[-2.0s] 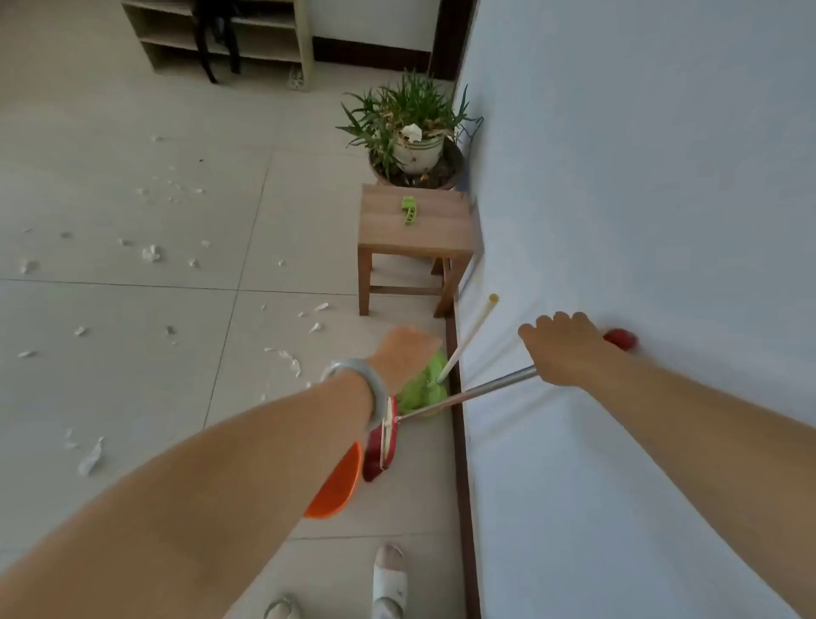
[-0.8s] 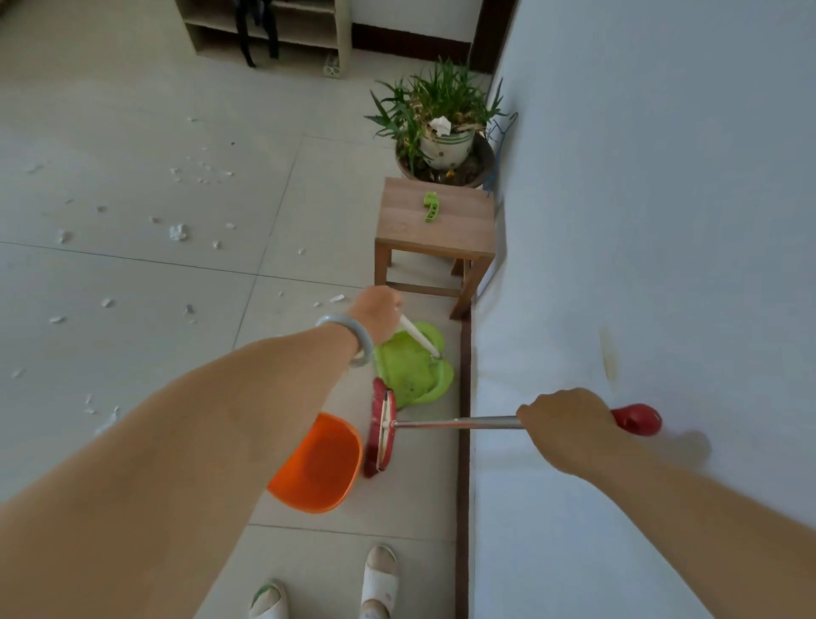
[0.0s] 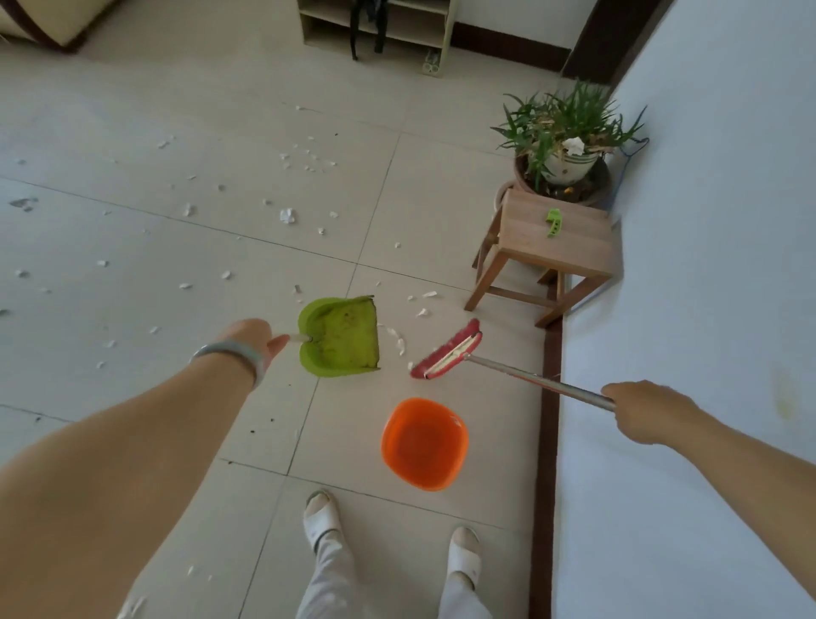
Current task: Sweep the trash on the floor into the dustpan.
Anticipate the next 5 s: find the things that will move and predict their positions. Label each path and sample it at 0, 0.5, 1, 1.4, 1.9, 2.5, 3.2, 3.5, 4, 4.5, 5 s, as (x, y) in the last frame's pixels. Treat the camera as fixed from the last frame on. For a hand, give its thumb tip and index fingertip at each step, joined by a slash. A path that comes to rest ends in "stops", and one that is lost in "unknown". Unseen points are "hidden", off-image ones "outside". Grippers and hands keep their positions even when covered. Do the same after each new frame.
green dustpan with long white handle: (338, 337) (212, 351) (210, 306) (177, 266) (153, 235) (198, 219) (105, 218) (97, 237) (108, 205) (230, 134) (234, 87)
red broom with metal handle: (510, 370) (405, 368) (330, 337) (243, 296) (310, 239) (316, 237) (246, 248) (191, 275) (245, 204) (378, 153) (303, 154)
left hand: (280, 328)/(262, 351) (177, 359)/(168, 356) (147, 344)/(130, 342) (111, 300)/(94, 296) (120, 257)/(114, 247) (143, 240)/(129, 229) (60, 247)/(44, 236) (36, 265)/(18, 256) (76, 224)/(58, 211) (190, 150)/(180, 135) (194, 104)/(185, 89)
right hand: (629, 406)/(615, 410) (423, 415)/(411, 410) (309, 392)/(296, 385) (231, 337)/(226, 327) (330, 282)/(323, 270) (310, 279)/(297, 272) (251, 297)/(241, 288) (200, 317)/(196, 300) (272, 247)/(268, 232) (389, 178)/(385, 167) (316, 193)/(304, 185)

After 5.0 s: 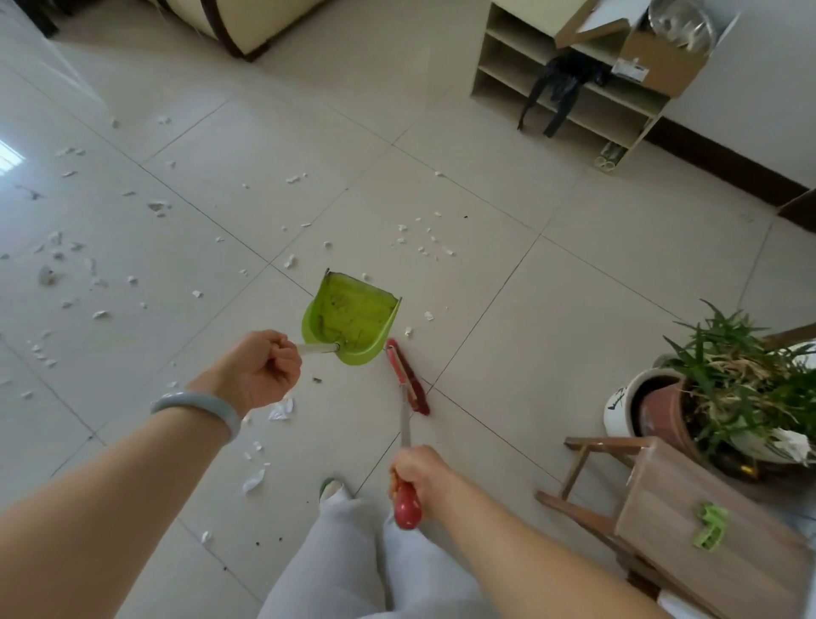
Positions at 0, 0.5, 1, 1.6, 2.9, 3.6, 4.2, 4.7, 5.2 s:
green dustpan with long white handle: (349, 318) (284, 297) (276, 260) (228, 234) (344, 131) (332, 120) (303, 102) (255, 85) (243, 84)
red broom with metal handle: (405, 408) (399, 371) (428, 306) (292, 311) (433, 185) (459, 146) (419, 140) (315, 173) (359, 108)
left hand: (289, 345)/(281, 342) (240, 321)/(229, 316) (218, 278)/(205, 271) (173, 250)/(158, 242) (303, 157)/(297, 146) (300, 149)/(294, 138) (269, 130)/(262, 118) (226, 110)/(216, 97) (222, 104)/(210, 95)
right hand: (401, 478)/(388, 476) (435, 435)/(434, 421) (434, 343)/(428, 334) (301, 358)/(292, 348) (443, 225)/(435, 217) (482, 182)/(475, 175) (441, 170)/(435, 160) (337, 203)/(326, 202) (381, 141)/(372, 134)

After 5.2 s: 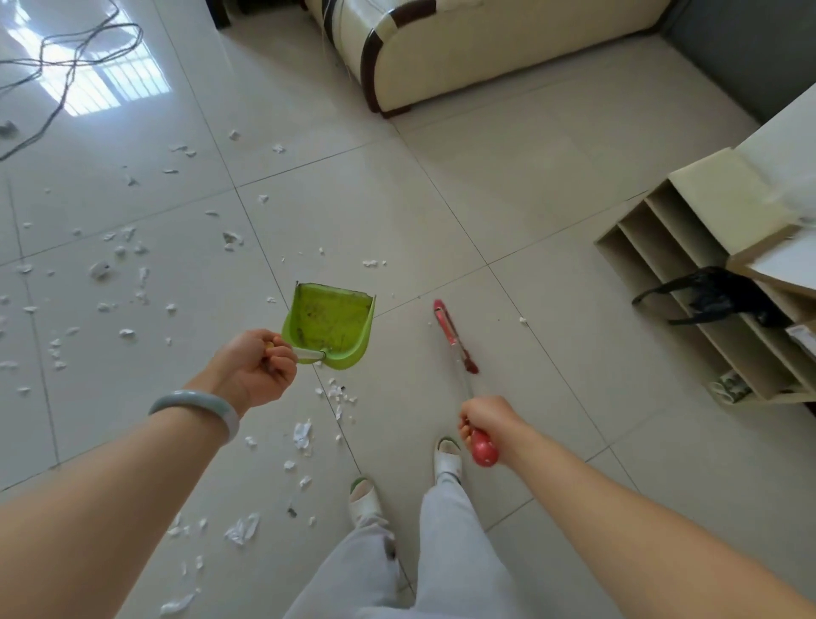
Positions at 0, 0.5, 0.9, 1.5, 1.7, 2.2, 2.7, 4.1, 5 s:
green dustpan with long white handle: (328, 325) (402, 307) (408, 302) (279, 391) (229, 446) (155, 575) (150, 600) outside outside
red broom with metal handle: (462, 368) (567, 317) (537, 297) (405, 336) (362, 378) (269, 510) (270, 405) outside outside
left hand: (290, 345)/(277, 342) (355, 331)/(345, 329) (355, 342)/(346, 342) (222, 465)/(212, 470) (185, 522)/(171, 532) outside outside outside outside
right hand: (470, 423)/(462, 420) (578, 351)/(573, 344) (538, 331)/(533, 322) (418, 371)/(410, 372) (386, 423)/(375, 424) (316, 559)/(303, 565) (312, 434)/(307, 436) (177, 599)/(186, 590) (101, 591)/(126, 586)

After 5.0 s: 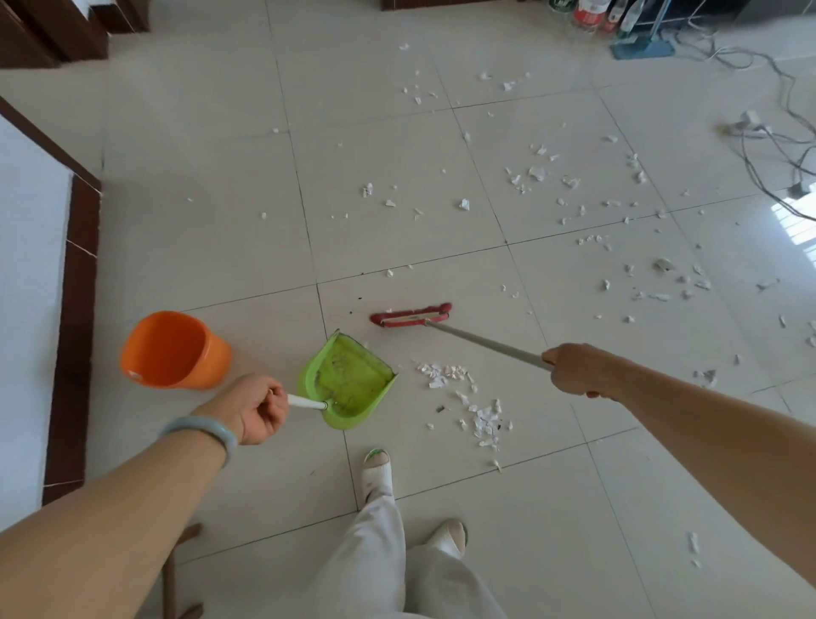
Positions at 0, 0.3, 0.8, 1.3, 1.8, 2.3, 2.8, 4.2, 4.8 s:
green dustpan with long white handle: (345, 382) (323, 367) (305, 368) (369, 445) (435, 503) (415, 503) (400, 506) (418, 505) (362, 495)
red broom with metal handle: (472, 338) (404, 302) (414, 335) (515, 428) (598, 491) (580, 505) (522, 546) (502, 549) (453, 508)
pile of white paper scraps: (472, 402) (472, 402) (472, 402) (500, 447) (535, 495) (524, 485) (479, 491) (425, 476) (375, 465)
left hand: (280, 396)/(277, 391) (246, 398)/(242, 396) (242, 402)/(241, 399) (294, 472)/(295, 473) (354, 514)/(354, 518) (340, 511)/(340, 517) (351, 495)/(354, 497) (364, 500)/(371, 504) (306, 496)/(309, 497)
right hand: (572, 369)/(554, 375) (461, 331)/(458, 332) (491, 353)/(482, 352) (635, 460)/(611, 454) (777, 565)/(725, 551) (632, 596)/(623, 592) outside outside (493, 607)/(484, 596)

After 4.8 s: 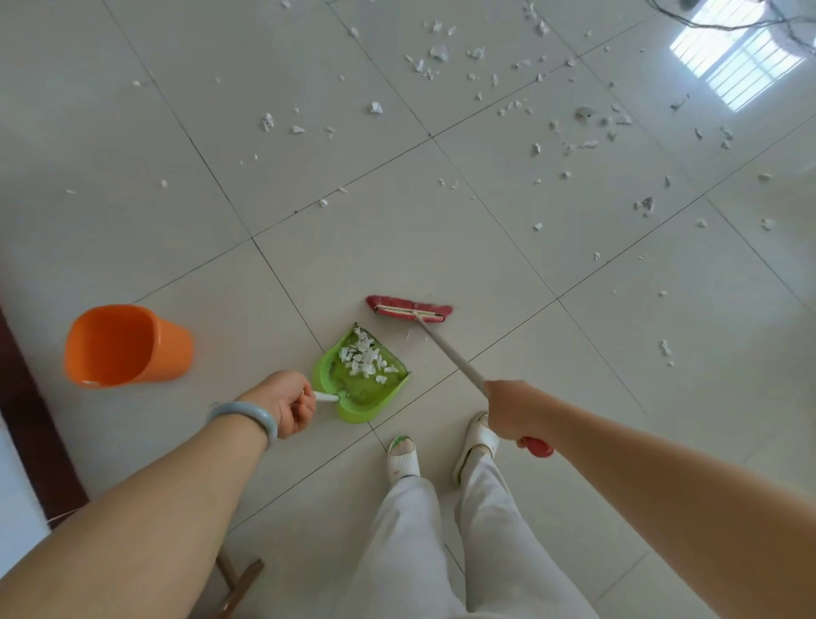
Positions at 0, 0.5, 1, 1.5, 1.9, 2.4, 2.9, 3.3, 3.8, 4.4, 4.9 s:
green dustpan with long white handle: (360, 376) (367, 369) (370, 368) (370, 379) (376, 398) (402, 471) (396, 503) (374, 529) (377, 540) outside outside
red broom with metal handle: (446, 350) (482, 360) (435, 396) (433, 407) (464, 398) (465, 373) (471, 498) (417, 432) (454, 523) (451, 545) (400, 583)
pile of white paper scraps: (365, 356) (372, 351) (370, 354) (372, 363) (373, 375) (392, 443) (389, 470) (365, 495) (362, 508) (352, 589) (347, 601)
left hand: (305, 397)/(306, 393) (320, 377)/(329, 372) (327, 371)/(339, 367) (325, 389)/(333, 382) (319, 421)/(327, 415) (346, 528)/(348, 525) (349, 543)/(351, 543) (338, 602)/(338, 602) (351, 580)/(348, 587) outside outside
right hand: (507, 410)/(497, 410) (520, 425)/(508, 418) (511, 466)/(483, 462) (485, 479)/(469, 473) (550, 466)/(535, 466) (525, 414)/(523, 417) (582, 523)/(561, 525) (486, 461)/(478, 456) (559, 535)/(544, 548) (527, 595)/(516, 592) (490, 597)/(479, 602)

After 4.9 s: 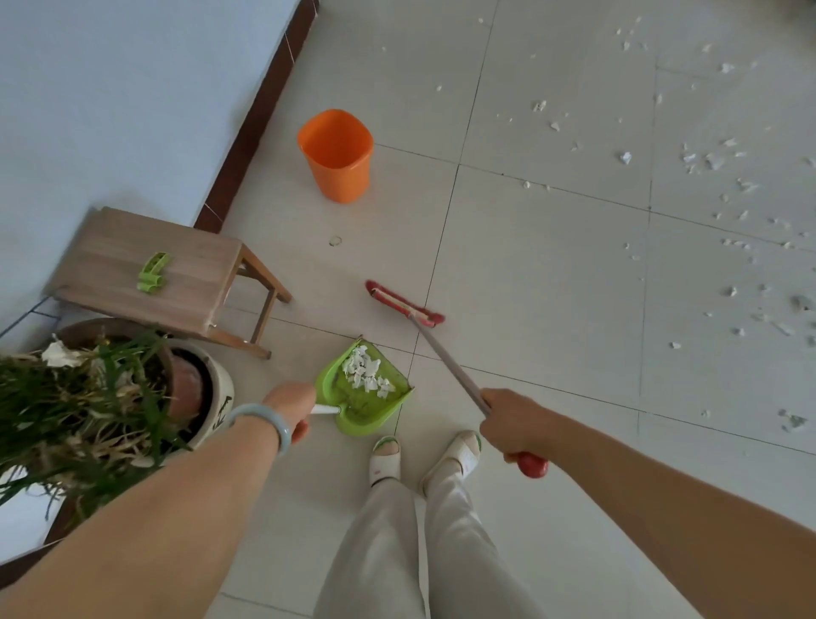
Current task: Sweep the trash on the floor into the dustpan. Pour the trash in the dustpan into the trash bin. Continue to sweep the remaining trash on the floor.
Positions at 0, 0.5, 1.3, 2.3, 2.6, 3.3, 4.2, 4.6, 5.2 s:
green dustpan with long white handle: (362, 388) (368, 396) (420, 288) (337, 61) (313, 34) outside outside outside outside
red broom with metal handle: (445, 359) (440, 412) (550, 271) (453, 97) (430, 82) (394, 41) (395, 45) (384, 48) (463, 127)
pile of white paper scraps: (366, 371) (368, 380) (399, 273) (341, 106) (327, 88) (305, 80) (312, 109) (315, 122) (315, 122)
left hand: (306, 403)/(308, 402) (330, 407)/(308, 406) (352, 309)/(348, 311) (267, 127)/(270, 130) (252, 117)/(255, 122) (251, 111)/(263, 122) (248, 108)/(266, 114) (243, 109)/(260, 116) (283, 89)/(287, 102)
right hand: (497, 422)/(483, 421) (507, 476)/(487, 467) (603, 349)/(579, 341) (509, 165)/(493, 156) (482, 145)/(473, 135) (459, 113)/(446, 91) (454, 119)/(443, 96) (431, 122)/(428, 102) (472, 190)/(468, 185)

